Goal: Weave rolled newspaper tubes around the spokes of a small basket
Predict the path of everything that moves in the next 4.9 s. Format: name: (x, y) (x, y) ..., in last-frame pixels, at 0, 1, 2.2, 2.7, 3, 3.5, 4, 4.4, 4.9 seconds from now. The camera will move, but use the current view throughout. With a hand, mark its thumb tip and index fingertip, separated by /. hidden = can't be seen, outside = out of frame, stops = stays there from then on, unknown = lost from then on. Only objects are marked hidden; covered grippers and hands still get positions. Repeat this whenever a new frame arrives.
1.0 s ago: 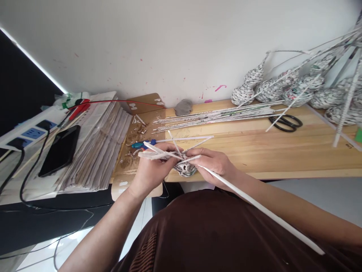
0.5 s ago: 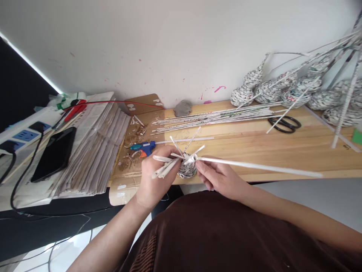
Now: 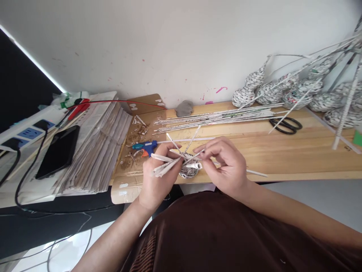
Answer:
left hand: (180, 159)/(179, 148) (179, 161)/(183, 160) (181, 163)/(186, 163) (183, 166)/(191, 163) (187, 168)/(195, 165) (183, 158)/(176, 151) (182, 157)/(184, 155) (182, 158)/(183, 157) (183, 159)/(186, 158)
right hand: (202, 158)/(203, 162) (188, 156)/(191, 147) (189, 156)/(187, 159) (185, 152)/(185, 155) (185, 149)/(184, 155) (184, 152)/(178, 155) (191, 163)/(186, 156) (187, 165)/(189, 156) (191, 161)/(185, 163)

